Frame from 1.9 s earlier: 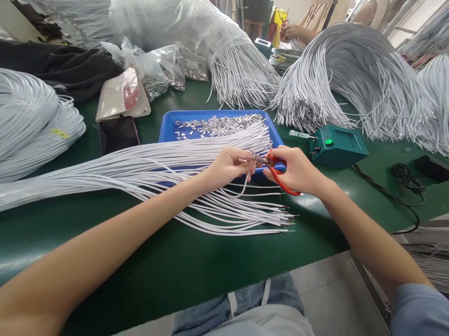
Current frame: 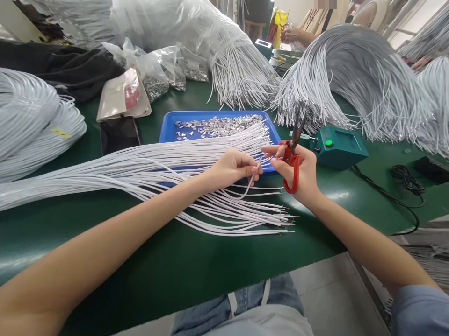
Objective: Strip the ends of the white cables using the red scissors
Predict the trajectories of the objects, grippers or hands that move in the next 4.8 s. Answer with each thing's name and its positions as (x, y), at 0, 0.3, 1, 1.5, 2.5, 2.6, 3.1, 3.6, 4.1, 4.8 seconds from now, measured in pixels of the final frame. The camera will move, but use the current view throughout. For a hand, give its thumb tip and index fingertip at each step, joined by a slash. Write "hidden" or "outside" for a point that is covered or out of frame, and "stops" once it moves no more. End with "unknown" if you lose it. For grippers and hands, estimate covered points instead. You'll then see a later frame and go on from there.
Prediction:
red-handled scissors: (293, 151) (286, 156) (291, 152) (303, 140) (296, 145) (296, 145) (291, 149) (292, 149) (288, 153) (290, 157)
white cable: (248, 188) (248, 187) (247, 185) (260, 185) (281, 206) (279, 200) (270, 212) (273, 193) (253, 179) (248, 181)
left hand: (268, 172)/(261, 178) (266, 173)/(261, 178) (265, 172)/(255, 173) (262, 177)/(263, 178) (285, 205)/(260, 214) (286, 204)/(257, 212) (289, 210)/(286, 224) (283, 189)/(290, 192) (265, 169)/(262, 169) (263, 168)/(262, 172)
right hand: (271, 160)/(278, 161) (265, 163)/(273, 163) (271, 156)/(278, 159) (288, 132)/(292, 140) (282, 137)/(288, 143) (280, 139)/(286, 145) (273, 145)/(280, 151) (273, 146)/(279, 152) (269, 157)/(274, 159) (271, 161)/(277, 164)

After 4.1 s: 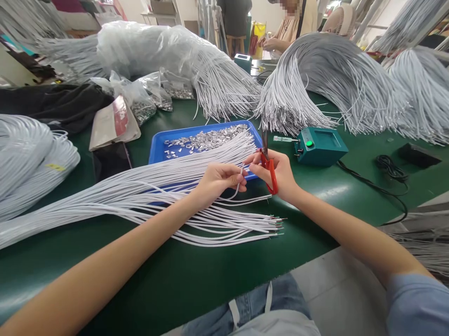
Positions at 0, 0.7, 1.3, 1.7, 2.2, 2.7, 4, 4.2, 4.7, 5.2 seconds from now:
red-handled scissors: (267, 161) (268, 164) (268, 158) (265, 165) (257, 164) (255, 167) (267, 160) (267, 163) (267, 167) (268, 172)
white cable: (237, 189) (234, 192) (234, 192) (235, 194) (229, 191) (227, 190) (230, 190) (233, 192) (235, 193) (237, 197)
left hand: (247, 179)/(247, 178) (245, 178)/(246, 181) (249, 181)/(247, 182) (251, 182)/(248, 184) (243, 171)/(241, 176) (243, 170)/(242, 177) (243, 171)/(241, 176) (249, 180)/(247, 183) (251, 181)/(248, 184) (252, 184)/(250, 190)
right hand: (249, 167)/(255, 168) (252, 170)/(258, 173) (249, 165)/(257, 164) (244, 173)/(257, 172) (249, 170)/(254, 168) (252, 176)/(256, 172) (251, 166)/(260, 165) (248, 171)/(260, 170) (250, 174)/(259, 174) (249, 178)/(259, 174)

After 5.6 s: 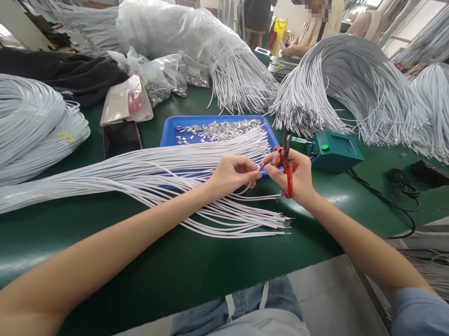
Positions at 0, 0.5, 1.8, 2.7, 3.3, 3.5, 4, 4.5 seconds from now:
red-handled scissors: (286, 164) (283, 166) (285, 149) (288, 150) (298, 149) (292, 154) (321, 73) (292, 92)
white cable: hidden hidden hidden (231, 165) (287, 210) (261, 156) (223, 110) (224, 115)
left hand: (270, 177)/(258, 179) (268, 174)/(258, 178) (229, 174)/(233, 181) (232, 166)/(216, 174) (287, 218)/(282, 231) (274, 171)/(269, 187) (231, 108)/(232, 141) (229, 117)/(230, 136)
right hand: (265, 167)/(275, 170) (261, 166)/(272, 167) (277, 147)/(279, 150) (279, 145)/(281, 148) (283, 142)/(286, 147) (278, 147)/(280, 151) (247, 76)/(269, 93) (238, 97)/(261, 107)

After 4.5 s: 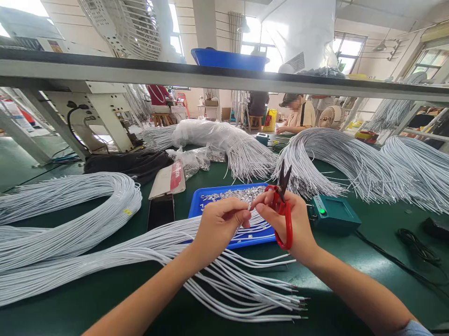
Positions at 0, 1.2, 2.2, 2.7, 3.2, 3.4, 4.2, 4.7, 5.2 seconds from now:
red-handled scissors: (282, 203) (255, 204) (261, 192) (254, 200) (256, 213) (260, 213) (277, 201) (278, 203) (271, 219)
white cable: (248, 212) (227, 212) hidden hidden (238, 221) (236, 221) (249, 211) stops
left hand: (250, 210)/(251, 221) (240, 203)/(247, 206) unknown
right hand: (255, 206)/(267, 210) (253, 214)/(255, 210) (256, 200)/(258, 197) (249, 214)/(258, 203) (256, 210)/(261, 213) (261, 213)/(263, 215) (254, 206)/(263, 207) (256, 210)/(266, 209) (259, 219)/(263, 220)

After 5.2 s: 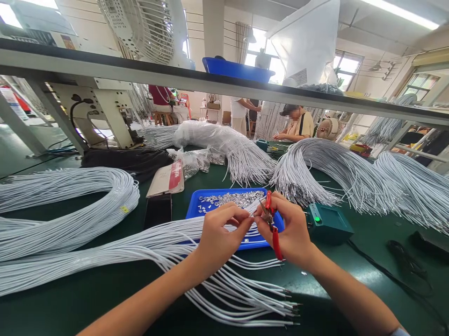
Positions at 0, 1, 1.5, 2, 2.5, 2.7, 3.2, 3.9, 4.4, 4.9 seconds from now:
red-handled scissors: (271, 222) (272, 212) (287, 222) (290, 223) (289, 222) (290, 225) (288, 223) (280, 228) (279, 226) (284, 232)
white cable: (251, 217) (282, 292) (262, 259) (269, 313) (267, 278) (267, 278) (267, 278) hidden hidden hidden
white cable: hidden hidden hidden hidden hidden (236, 226) (276, 264) (251, 253) (256, 253) (258, 256)
left hand: (252, 217)/(252, 224) (284, 305)/(283, 307) (252, 257)/(249, 260) (252, 309)/(243, 317) (220, 236)/(225, 240) (224, 235)/(225, 242) (275, 270)/(271, 276) (266, 238)/(261, 236) (269, 242)/(259, 247) (274, 248)/(265, 247)
right hand: (259, 222)/(264, 223) (269, 209)/(272, 212) (282, 213)/(283, 218) (282, 216)/(284, 220) (283, 216)/(285, 220) (284, 216)/(285, 220) (282, 215)/(284, 219) (269, 224)/(272, 226) (267, 229)/(270, 229) (266, 236)/(272, 235)

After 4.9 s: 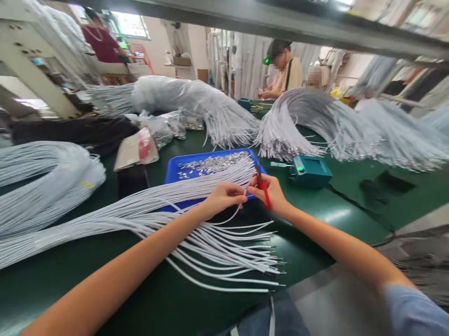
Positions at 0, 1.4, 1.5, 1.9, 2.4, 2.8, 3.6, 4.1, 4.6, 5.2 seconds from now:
red-handled scissors: (262, 184) (264, 187) (260, 185) (252, 187) (250, 188) (251, 190) (262, 187) (259, 188) (261, 192) (264, 190)
left hand: (252, 199)/(245, 201) (245, 188)/(245, 193) (244, 186)/(244, 190) (242, 186)/(242, 191) (245, 189)/(244, 193) (245, 191)/(244, 197) (251, 198)/(245, 201) (253, 201)/(247, 201) (254, 199)/(243, 202) (253, 197)/(245, 201)
right hand: (244, 190)/(251, 188) (252, 186)/(255, 187) (249, 186)/(253, 187) (250, 194)/(254, 193) (249, 196)/(254, 195) (248, 198)/(253, 198) (246, 193)/(255, 191) (245, 196)/(256, 193) stops

